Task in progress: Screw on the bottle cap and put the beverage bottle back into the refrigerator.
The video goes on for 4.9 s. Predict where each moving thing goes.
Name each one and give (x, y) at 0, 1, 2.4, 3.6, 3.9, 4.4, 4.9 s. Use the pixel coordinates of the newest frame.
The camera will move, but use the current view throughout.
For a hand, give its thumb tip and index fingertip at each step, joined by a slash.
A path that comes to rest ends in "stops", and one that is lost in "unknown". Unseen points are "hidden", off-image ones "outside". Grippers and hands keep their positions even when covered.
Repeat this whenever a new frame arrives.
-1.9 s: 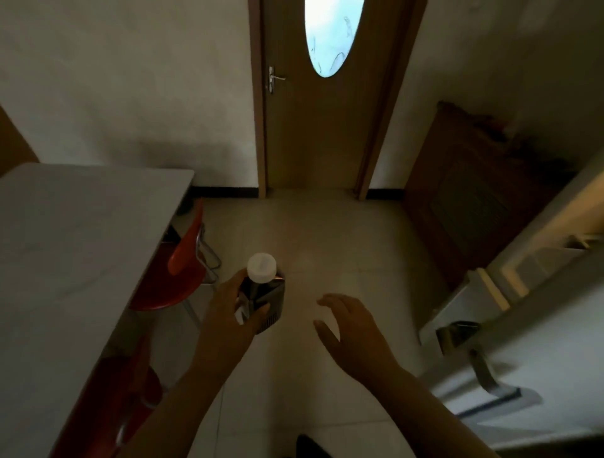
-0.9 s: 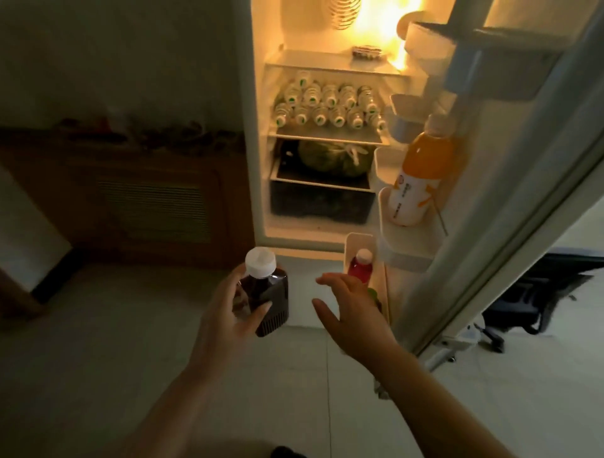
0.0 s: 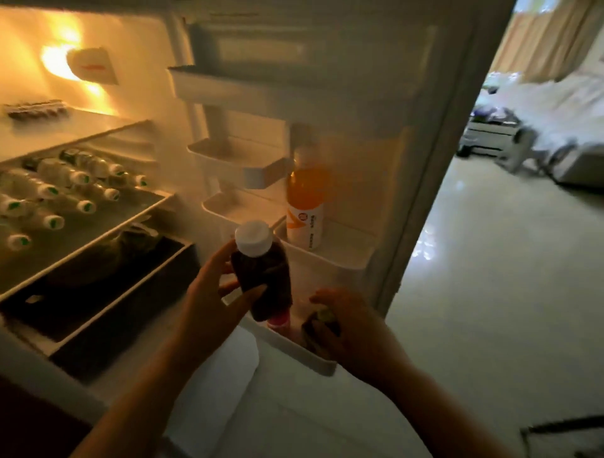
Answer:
dark beverage bottle with white cap: (263, 274) (352, 226) (355, 220) hidden hidden hidden hidden
white refrigerator door: (307, 179) (307, 179) (307, 179) (184, 241) (150, 234) (139, 216) (146, 217)
left hand: (259, 286)/(243, 238) (344, 230)/(349, 185) (361, 254)/(354, 209) (112, 254)/outside outside outside outside
right hand: (311, 317)/(309, 299) (381, 321)/(377, 290) (410, 225)/(450, 178) (138, 399)/(137, 297) (44, 378)/(25, 296) (46, 328)/(8, 276) (52, 329)/(6, 278)

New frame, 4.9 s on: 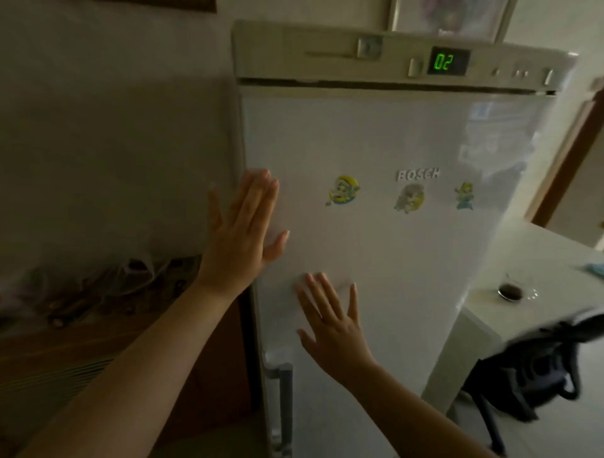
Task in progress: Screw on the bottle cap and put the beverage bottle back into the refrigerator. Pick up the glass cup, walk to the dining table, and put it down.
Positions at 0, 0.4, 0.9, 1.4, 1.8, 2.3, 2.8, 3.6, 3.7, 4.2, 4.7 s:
white refrigerator door: (382, 269) (354, 250) stops
left hand: (286, 224)/(269, 176) (312, 256)/(303, 218) (542, 362)/(516, 320) outside outside outside (592, 288)/(566, 278) (538, 287)/(512, 278) (535, 285)/(505, 275) (532, 286)/(506, 273) (530, 287)/(502, 275)
right hand: (299, 331)/(300, 283) (339, 359)/(352, 317) (592, 448)/(572, 407) outside outside outside outside/(603, 279) (537, 293)/(523, 277) (533, 293)/(519, 276) (529, 291)/(514, 276) (529, 290)/(513, 274)

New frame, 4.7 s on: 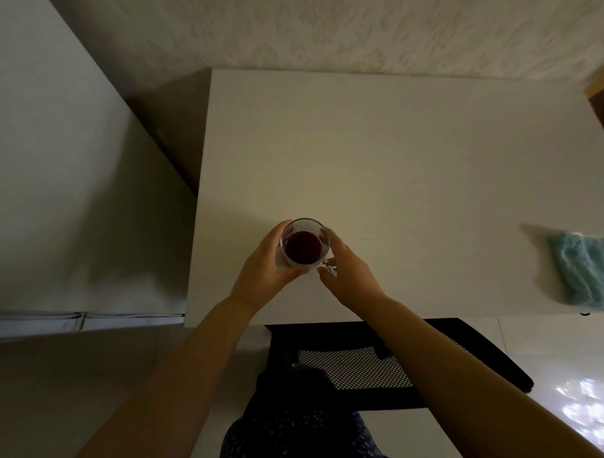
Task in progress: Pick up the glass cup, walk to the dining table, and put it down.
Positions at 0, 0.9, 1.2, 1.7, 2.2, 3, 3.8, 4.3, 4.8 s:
clear glass cup with handle: (304, 245) outside outside hidden hidden hidden hidden hidden hidden
left hand: (312, 265)/(291, 221) outside unknown
right hand: (319, 266)/(323, 224) outside unknown

